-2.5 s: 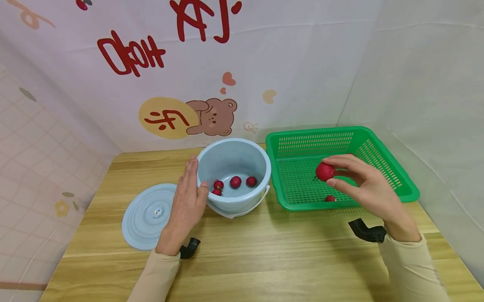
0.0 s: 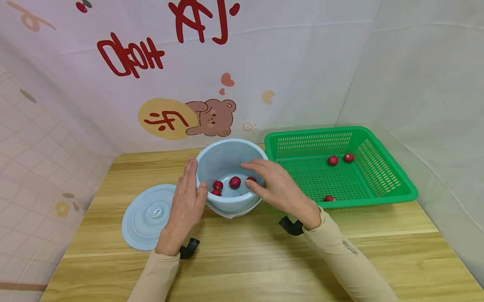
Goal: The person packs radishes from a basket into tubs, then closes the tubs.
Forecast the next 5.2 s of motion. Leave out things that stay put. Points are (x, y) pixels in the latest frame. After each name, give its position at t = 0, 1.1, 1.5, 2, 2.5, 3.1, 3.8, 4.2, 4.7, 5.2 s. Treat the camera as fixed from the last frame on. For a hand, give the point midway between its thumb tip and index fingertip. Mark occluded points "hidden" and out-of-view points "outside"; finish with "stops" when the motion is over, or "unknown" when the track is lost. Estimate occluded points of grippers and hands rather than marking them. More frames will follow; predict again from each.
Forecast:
red radish: (330, 199) (330, 199) (330, 199) (330, 199) (330, 199) (330, 199) (328, 198) (328, 198) (329, 191) (333, 187)
right hand: (244, 177) (306, 181) (318, 181) (324, 182) (325, 185) (326, 191) (326, 200) (327, 201) (328, 192) (333, 187)

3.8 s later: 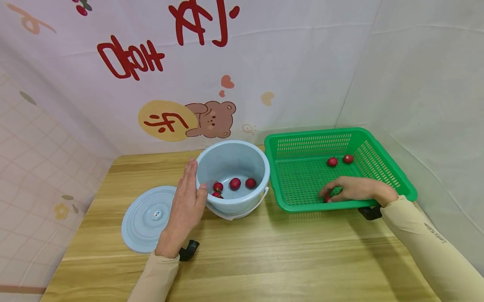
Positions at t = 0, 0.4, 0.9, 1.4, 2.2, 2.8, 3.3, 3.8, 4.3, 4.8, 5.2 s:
red radish: (327, 200) (328, 199) (328, 192) (332, 188) (330, 178) (311, 172) (295, 170) (276, 171) (258, 175) (252, 178) (249, 189)
right hand: (326, 201) (327, 202) (328, 194) (333, 189) (333, 179) (316, 175) (298, 173) (279, 174) (258, 179) (249, 183) (246, 184)

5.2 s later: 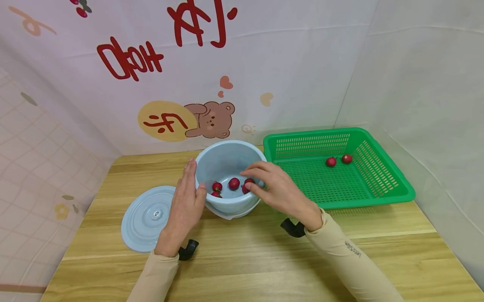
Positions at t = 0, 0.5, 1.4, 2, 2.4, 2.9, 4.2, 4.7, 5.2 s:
right hand: (244, 183) (259, 181) (311, 154) (322, 146) (325, 144) (325, 146) (326, 160) (328, 162) (329, 163)

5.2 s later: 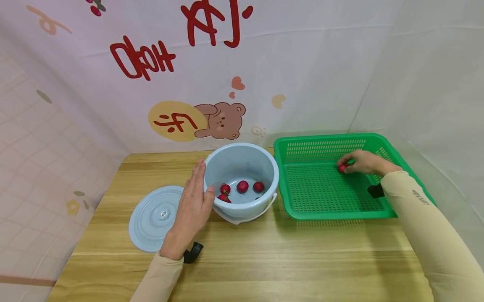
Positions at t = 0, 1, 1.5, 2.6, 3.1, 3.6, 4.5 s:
red radish: (343, 168) (345, 151) (343, 148) (327, 150) (309, 157) (278, 168) (258, 190)
right hand: (342, 169) (345, 151) (343, 148) (330, 151) (312, 161) (279, 172) (257, 195)

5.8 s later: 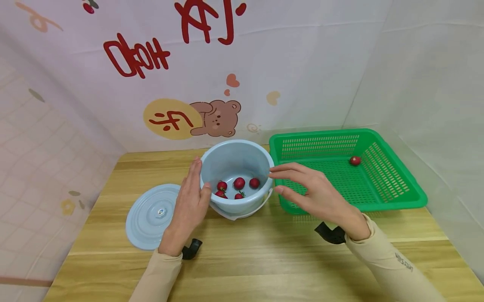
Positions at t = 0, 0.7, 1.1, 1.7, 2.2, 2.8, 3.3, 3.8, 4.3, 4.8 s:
red radish: (355, 161) (355, 161) (355, 161) (355, 161) (355, 161) (355, 161) (355, 161) (353, 162) (346, 168) (346, 168)
right hand: (275, 185) (320, 157) (333, 144) (344, 141) (346, 143) (347, 150) (347, 148) (350, 151) (344, 156) (343, 159)

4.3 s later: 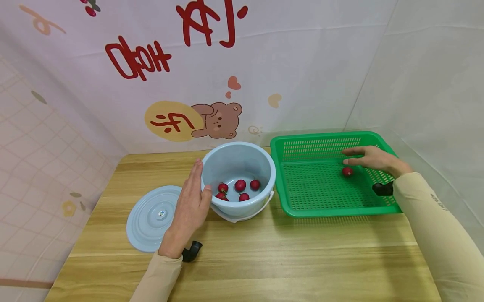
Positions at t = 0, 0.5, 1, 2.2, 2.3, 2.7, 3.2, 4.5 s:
red radish: (347, 172) (347, 172) (347, 169) (349, 153) (349, 151) (352, 150) (349, 150) (308, 165)
right hand: (346, 158) (344, 161) (344, 169) (347, 152) (348, 150) (352, 149) (351, 149) (311, 164)

